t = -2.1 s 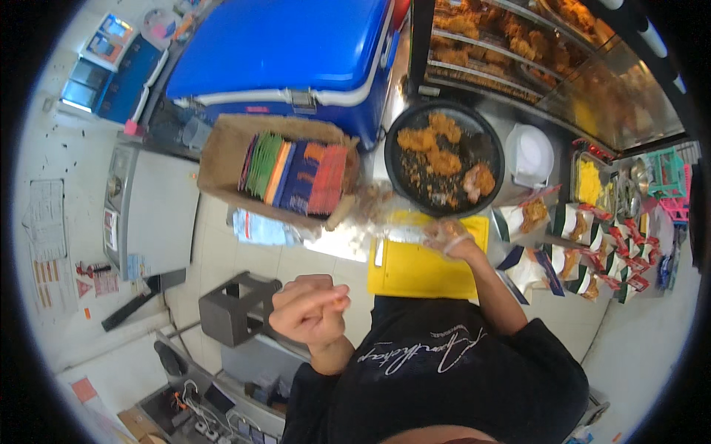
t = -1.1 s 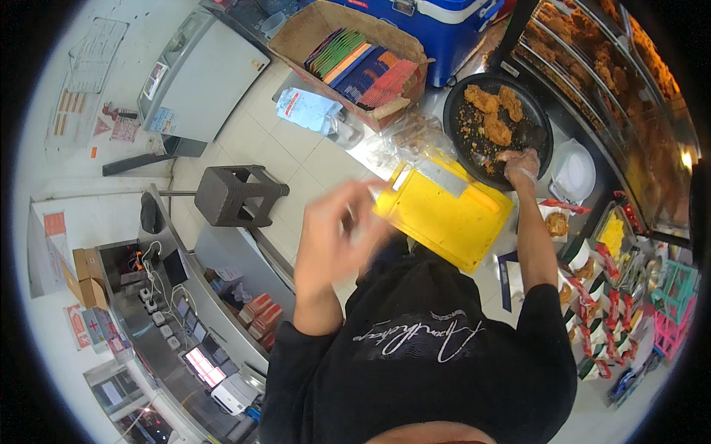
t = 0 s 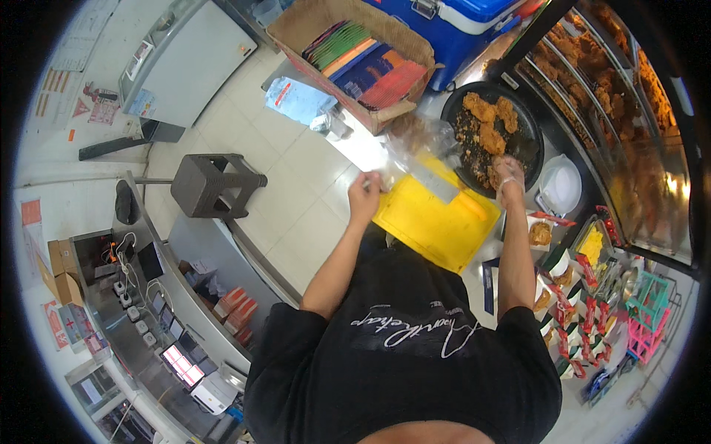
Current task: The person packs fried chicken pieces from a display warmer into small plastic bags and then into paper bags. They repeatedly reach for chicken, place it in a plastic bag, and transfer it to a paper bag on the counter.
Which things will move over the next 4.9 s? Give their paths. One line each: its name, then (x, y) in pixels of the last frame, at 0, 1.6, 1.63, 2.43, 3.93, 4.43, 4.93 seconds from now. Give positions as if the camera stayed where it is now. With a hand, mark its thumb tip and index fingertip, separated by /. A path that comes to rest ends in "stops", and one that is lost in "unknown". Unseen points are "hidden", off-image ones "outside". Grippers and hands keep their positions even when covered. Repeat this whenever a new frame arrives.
pinkish chicken piece: (497, 175) (408, 200) stops
dark stone pestle: (523, 144) (517, 158) (517, 157) (514, 148) (516, 165) (526, 150) (550, 86)
clear plastic bag: (413, 144) (431, 136) (431, 136) (431, 136) (431, 136) (415, 132) (425, 143)
left hand: (380, 177)/(382, 176) outside outside outside (428, 184)/(429, 186) (404, 147)/(393, 149) outside
right hand: (495, 161)/(498, 161) (520, 172)/(523, 157) (519, 172)/(523, 154) (511, 151)/(517, 147) (508, 164)/(506, 160) (513, 150)/(518, 143) (545, 97)/(549, 93)

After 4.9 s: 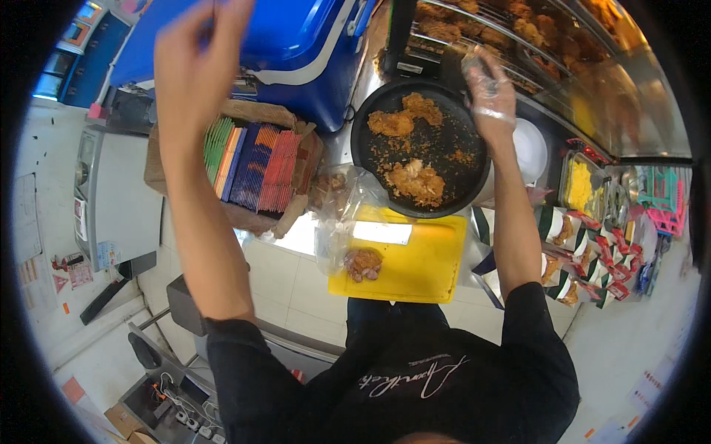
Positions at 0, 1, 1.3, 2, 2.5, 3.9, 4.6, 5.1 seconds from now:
dark stone pestle: (458, 64) (399, 134) (388, 124) (465, 159) (465, 159) (465, 159) (465, 159) (452, 174)
fried chicken piece with white meat: hidden hidden hidden hidden hidden (530, 22) (453, 129) (446, 132)
left hand: (243, 8)/(236, 29) outside outside outside outside outside outside outside
right hand: (459, 75)/(462, 63) (409, 127)/(410, 113) (389, 129)/(392, 115) (508, 38)/(499, 23) outside (524, 7)/(535, 2) (475, 161)/(464, 146) (460, 187)/(463, 165)

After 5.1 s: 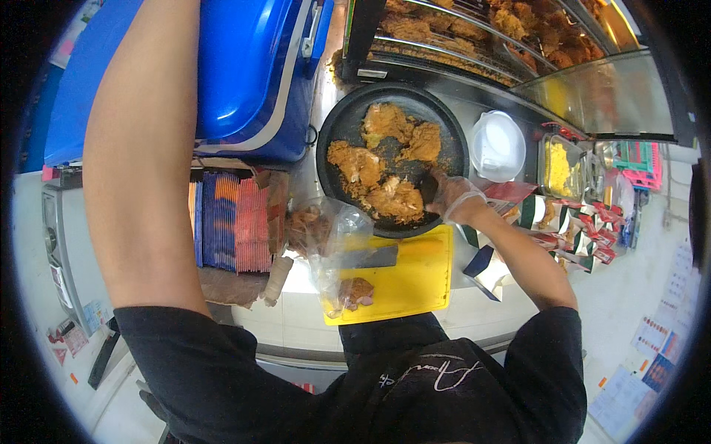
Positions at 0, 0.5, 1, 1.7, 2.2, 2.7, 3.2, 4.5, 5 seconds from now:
dark stone pestle: (430, 186) (433, 144) (439, 153) hidden hidden hidden hidden hidden hidden
broad fried chicken piece: (396, 199) (396, 199) (396, 199) (396, 199) (396, 199) (396, 199) (396, 199) (474, 201) (589, 226)
rounded fried chicken piece: (387, 123) (387, 123) (387, 123) (377, 120) (523, 185) (580, 245) hidden (579, 235) (579, 235)
left hand: outside outside outside outside (460, 1)/outside (596, 234)/(601, 221) (601, 233)/(596, 229) (500, 313)/(489, 318) (584, 197)/(586, 189)
right hand: (438, 194)/(437, 169) (428, 148)/(433, 126) (438, 158)/(441, 144) (378, 143)/(364, 128) (517, 212)/(534, 188) (585, 243)/(584, 237) (577, 234)/(580, 226) (482, 183)/(463, 167) (583, 207)/(580, 201)

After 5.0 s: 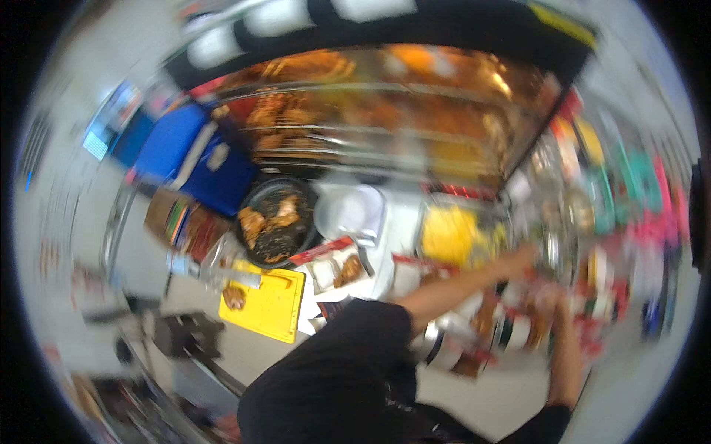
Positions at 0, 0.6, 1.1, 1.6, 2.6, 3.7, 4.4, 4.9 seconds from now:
broad fried chicken piece: (541, 311) hidden hidden hidden hidden hidden (534, 294) (534, 294)
left hand: (522, 271)/(528, 261) (526, 269)/(531, 262) (187, 161)/(198, 168) (195, 143)/(187, 139) (192, 143)/(185, 139) (181, 138)/(178, 137) (466, 370)/(468, 365) (420, 348)/(418, 341)
right hand: (530, 287)/(532, 281) (533, 288)/(538, 285) (500, 271)/(511, 272) (267, 230)/(281, 212) (296, 239)/(305, 221) (247, 219)/(249, 209) (575, 356)/(577, 352) (582, 310)/(585, 302)

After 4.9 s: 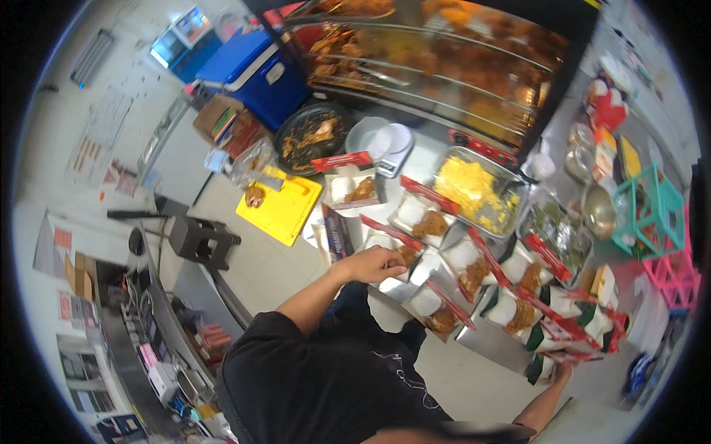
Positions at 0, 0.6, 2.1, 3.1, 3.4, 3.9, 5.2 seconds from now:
fried chicken piece with white meat: (321, 131) (321, 131) (321, 131) (333, 133) (345, 133) (395, 121) hidden
triangular fried chicken piece: hidden hidden (390, 27) (310, 128) stops
left hand: (404, 271)/(405, 267) (249, 55)/(242, 55) (257, 44)/(248, 44) (257, 42)/(250, 44) (244, 50)/(239, 48) (246, 78)/(238, 73) (581, 283)/(580, 276)
right hand: (576, 330)/(582, 325) (433, 129)/(431, 107) (396, 46)/(401, 41) (329, 139)/(340, 127) (327, 150)/(332, 133) (400, 119)/(398, 105) (578, 284)/(585, 278)

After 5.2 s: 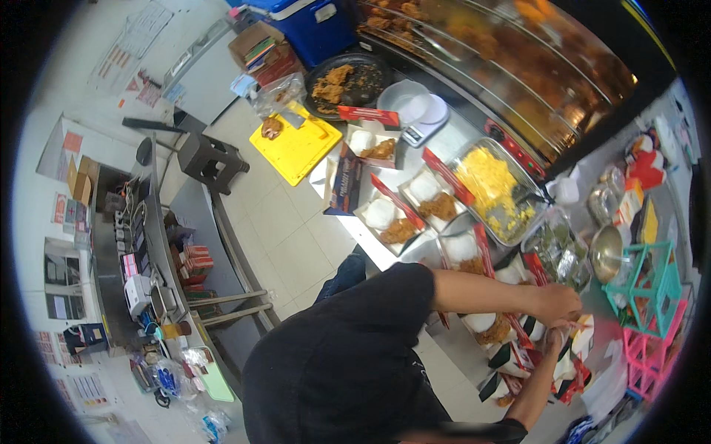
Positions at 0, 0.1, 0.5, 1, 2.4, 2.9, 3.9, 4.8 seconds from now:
dark stone pestle: (355, 86) (355, 86) (355, 86) (361, 99) (348, 50) (335, 86) hidden hidden
triangular fried chicken piece: (338, 74) (338, 74) (338, 74) (338, 74) (338, 74) (338, 74) (345, 74) (530, 355)
left hand: (563, 320)/(565, 313) (531, 274)/(526, 271) outside/(275, 1) outside outside outside outside (395, 51)/(401, 32)
right hand: (559, 318)/(567, 314) (562, 333)/(570, 328) (403, 118)/(400, 106) (369, 115)/(372, 102) (354, 55)/(365, 53) (338, 90)/(351, 89) (319, 89)/(334, 80) (518, 343)/(536, 338)

